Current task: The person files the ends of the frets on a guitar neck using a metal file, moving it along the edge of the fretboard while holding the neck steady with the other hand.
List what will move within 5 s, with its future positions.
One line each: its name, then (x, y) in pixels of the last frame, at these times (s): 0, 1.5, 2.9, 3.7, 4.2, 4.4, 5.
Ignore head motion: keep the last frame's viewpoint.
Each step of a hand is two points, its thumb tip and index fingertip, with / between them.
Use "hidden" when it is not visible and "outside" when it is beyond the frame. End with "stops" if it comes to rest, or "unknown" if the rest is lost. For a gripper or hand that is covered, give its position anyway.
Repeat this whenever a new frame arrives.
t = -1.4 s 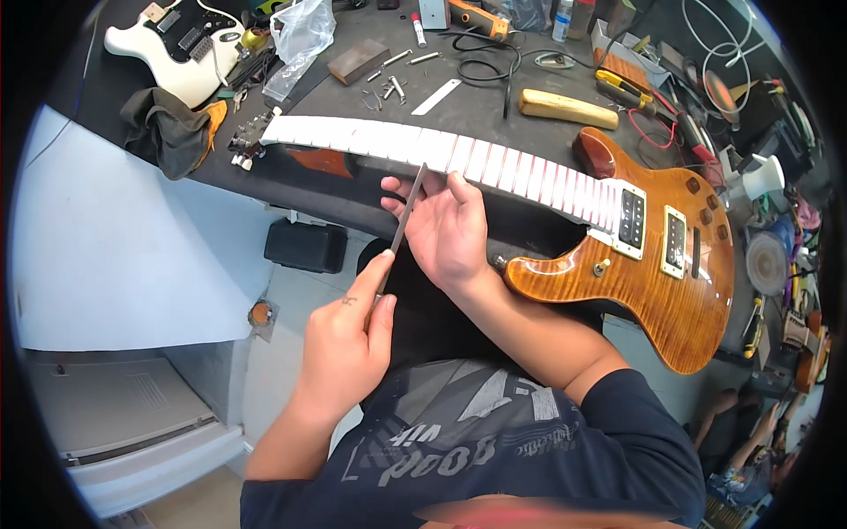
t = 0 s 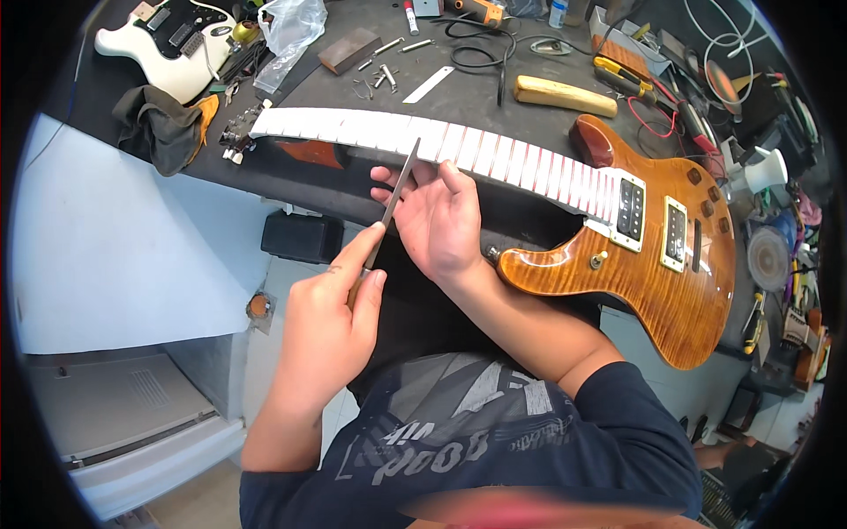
metal file with wooden handle: (390, 209) (386, 232) (410, 149) (389, 218) (397, 216) (407, 176) (342, 192)
left hand: (378, 263)/(380, 216) (377, 297)/(374, 246) (396, 193)/(395, 159) (378, 279)/(375, 239) (390, 268)/(387, 229) (396, 229)/(393, 189) (342, 259)/(334, 215)

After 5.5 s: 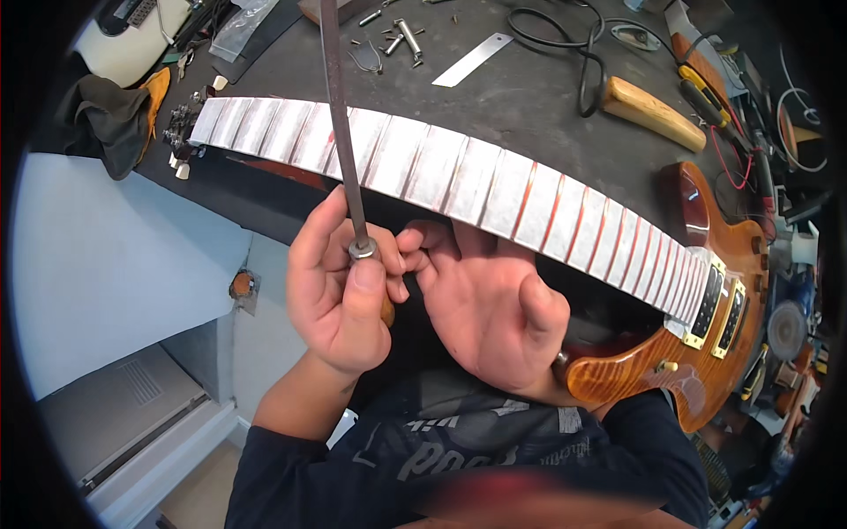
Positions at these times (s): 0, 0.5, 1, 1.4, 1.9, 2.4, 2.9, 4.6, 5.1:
metal file with wooden handle: (348, 165) (368, 151) (330, 156) (333, 144) (337, 127) (387, 258) (446, 309) (487, 177) (398, 340)
left hand: (361, 259)/(331, 173) (377, 243)/(345, 168) (344, 206)/(329, 144) (327, 201)/(311, 143) (343, 183)/(331, 124) (362, 325)/(367, 260) (409, 388)/(421, 325) (466, 270)/(475, 192) (371, 414)/(370, 370)
right hand: (554, 285)/(455, 186) (544, 264)/(460, 174) (450, 438)/(454, 345) unknown

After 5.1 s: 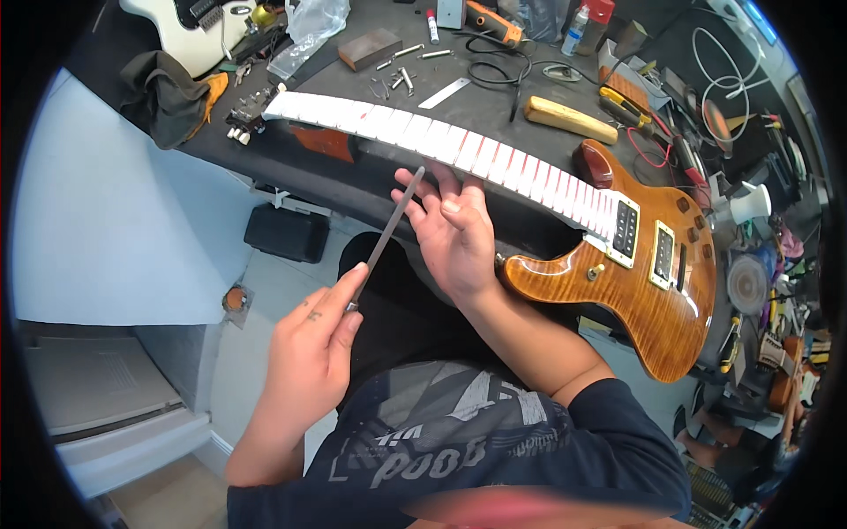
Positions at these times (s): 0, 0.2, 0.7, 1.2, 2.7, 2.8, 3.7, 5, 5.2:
metal file with wooden handle: (383, 243) (380, 243) (414, 229) (423, 198) (444, 144) (408, 211) (433, 168) (442, 154) (410, 226)
left hand: (353, 314)/(360, 265) (358, 309)/(362, 261) (399, 290)/(407, 243) (414, 249)/(419, 205) (423, 192)/(423, 158) (381, 281)/(389, 235) (411, 222)/(413, 183) (423, 203)/(424, 164) (396, 279)/(396, 234)
right hand: (447, 200)/(448, 140) (442, 203)/(440, 147) (443, 196)/(437, 148) (454, 194)/(438, 145) (457, 192)/(426, 151) (457, 194)/(442, 141) (461, 189)/(439, 152) (462, 185)/(436, 164) (462, 189)/(438, 145)

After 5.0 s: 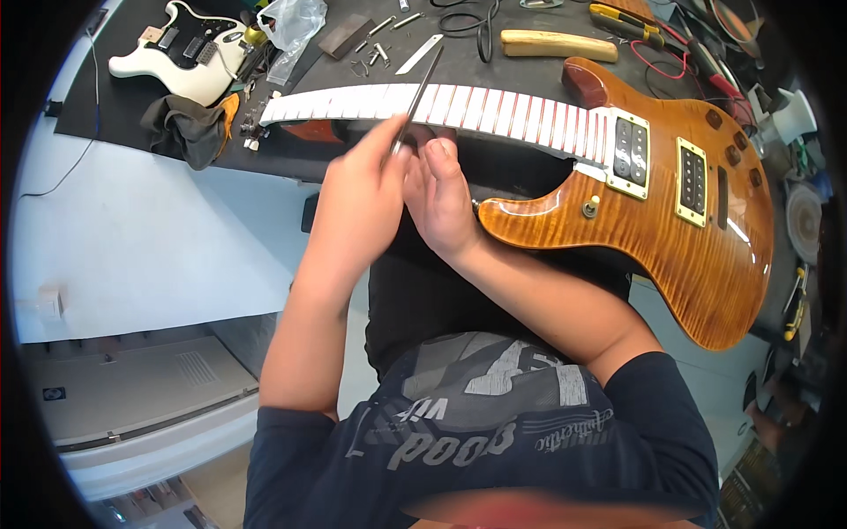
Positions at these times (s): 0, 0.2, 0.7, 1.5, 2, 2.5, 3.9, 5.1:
metal file with wooden handle: (412, 112) (389, 187) (398, 155) (387, 180) (381, 193) (388, 180) (402, 139) (392, 206)
left hand: (401, 163)/(399, 126) (382, 240)/(378, 197) (387, 206)/(385, 165) (386, 238)/(381, 190) (378, 243)/(375, 197) (379, 235)/(378, 190) (390, 182)/(390, 139) (382, 259)/(380, 215)
right hand: (432, 137)/(409, 123) (431, 141)/(410, 105) (431, 141)/(410, 110) (435, 143)/(417, 102) (421, 144)/(411, 103) (424, 144)/(418, 98) (431, 137)/(410, 108) (449, 137)/(416, 109)

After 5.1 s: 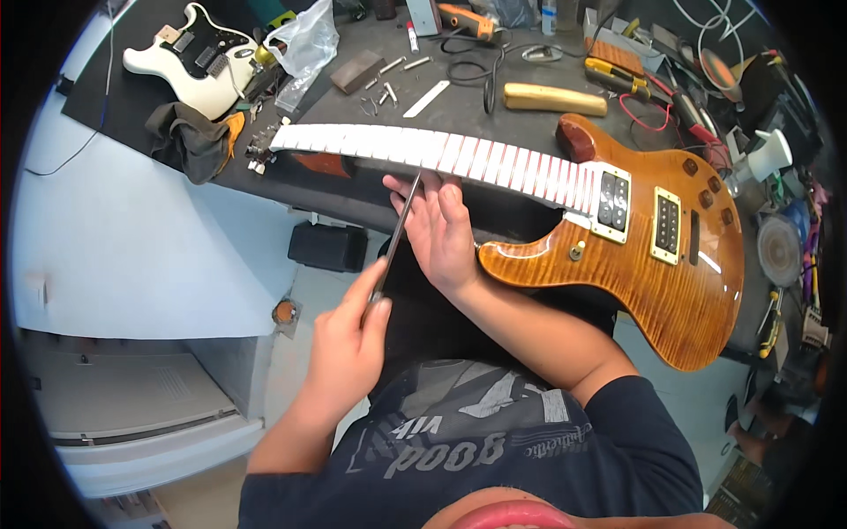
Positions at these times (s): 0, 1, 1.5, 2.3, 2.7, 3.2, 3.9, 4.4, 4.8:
metal file with wooden handle: (394, 242) (404, 227) (405, 216) (417, 196) (423, 159) (423, 177) (417, 181) (419, 164) (418, 184)
left hand: (384, 291)/(383, 250) (388, 277)/(392, 232) (391, 272)/(394, 225) (401, 253)/(405, 211) (409, 215)/(412, 175) (402, 235)/(406, 190) (404, 234)/(407, 192) (405, 222)/(407, 178) (405, 242)/(406, 200)
right hand: (452, 182)/(422, 153) (444, 170)/(411, 152) (439, 170)/(416, 146) (448, 167)/(408, 155) (450, 167)/(410, 152) (459, 169)/(410, 148) stops

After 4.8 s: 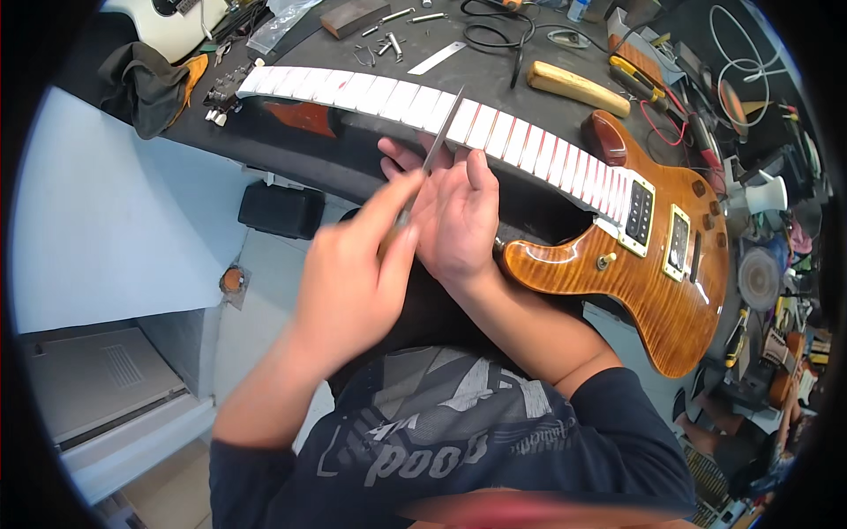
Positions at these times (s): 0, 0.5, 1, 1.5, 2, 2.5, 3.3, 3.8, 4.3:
metal file with wooden handle: (430, 159) (392, 217) (443, 117) (434, 138) (423, 177) (415, 195) (440, 126) (429, 157) (413, 193)
left hand: (408, 229)/(412, 177) (365, 300)/(372, 242) (425, 171)/(433, 119) (411, 210)/(418, 158) (396, 251)/(403, 194) (396, 258)/(403, 201) (412, 196)/(421, 148) (398, 222)/(412, 168) (395, 261)/(402, 202)
right hand: (480, 147)/(423, 110) (484, 146)/(428, 108) (480, 147)/(420, 113) (449, 139)/(418, 118) (450, 146)/(415, 126) (459, 145)/(418, 120) (473, 146)/(420, 114) stops

